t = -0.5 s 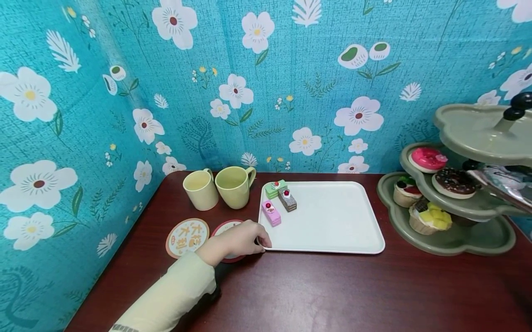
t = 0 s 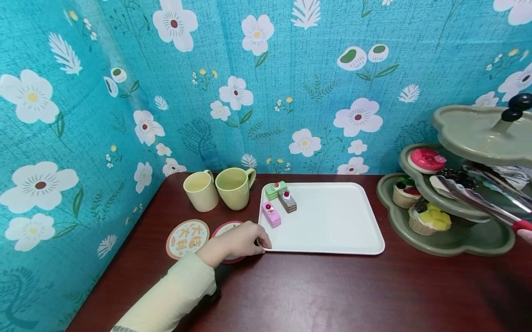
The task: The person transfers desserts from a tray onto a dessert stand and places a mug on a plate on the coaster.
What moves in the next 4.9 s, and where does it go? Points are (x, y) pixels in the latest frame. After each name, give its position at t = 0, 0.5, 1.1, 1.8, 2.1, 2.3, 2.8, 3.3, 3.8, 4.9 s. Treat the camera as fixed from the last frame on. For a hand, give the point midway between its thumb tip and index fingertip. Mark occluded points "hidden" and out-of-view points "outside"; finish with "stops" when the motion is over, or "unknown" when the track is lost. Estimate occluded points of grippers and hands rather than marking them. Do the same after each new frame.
metal tongs with red handles: hidden hidden (397, 197) (341, 202) (328, 204) (317, 208) (309, 210) (306, 209) (310, 210) (328, 214)
chocolate cake slice with cherry: (288, 201) (288, 201) (288, 201) (288, 201) (288, 201) (288, 201) (288, 201) (286, 200) (291, 201) (307, 207)

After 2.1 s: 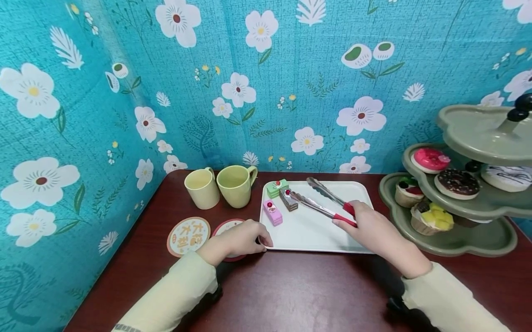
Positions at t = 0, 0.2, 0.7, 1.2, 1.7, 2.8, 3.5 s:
metal tongs with red handles: (330, 203) (320, 207) (311, 209) (308, 208) (312, 209) (330, 213) (355, 206)
chocolate cake slice with cherry: (288, 200) (288, 200) (288, 200) (289, 199) (293, 200) (309, 206) (330, 196)
right hand: (346, 216) (338, 220) (329, 224) (325, 221) (329, 221) (351, 229) (380, 223)

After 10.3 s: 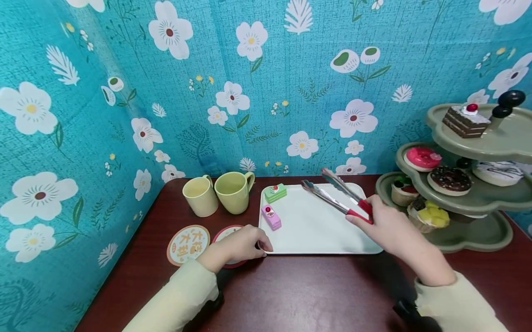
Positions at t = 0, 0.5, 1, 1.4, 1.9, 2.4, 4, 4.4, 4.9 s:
metal tongs with red handles: (342, 196) (316, 212) (299, 226) (295, 229) (300, 222) (296, 220) (322, 211) (332, 212) (355, 206)
pink cake slice with cherry: (272, 218) (272, 218) (272, 218) (271, 217) (274, 208) (275, 208) (298, 200) (308, 200) (328, 194)
right hand: (363, 211) (334, 230) (319, 240) (315, 243) (320, 235) (313, 229) (342, 225) (355, 228) (377, 224)

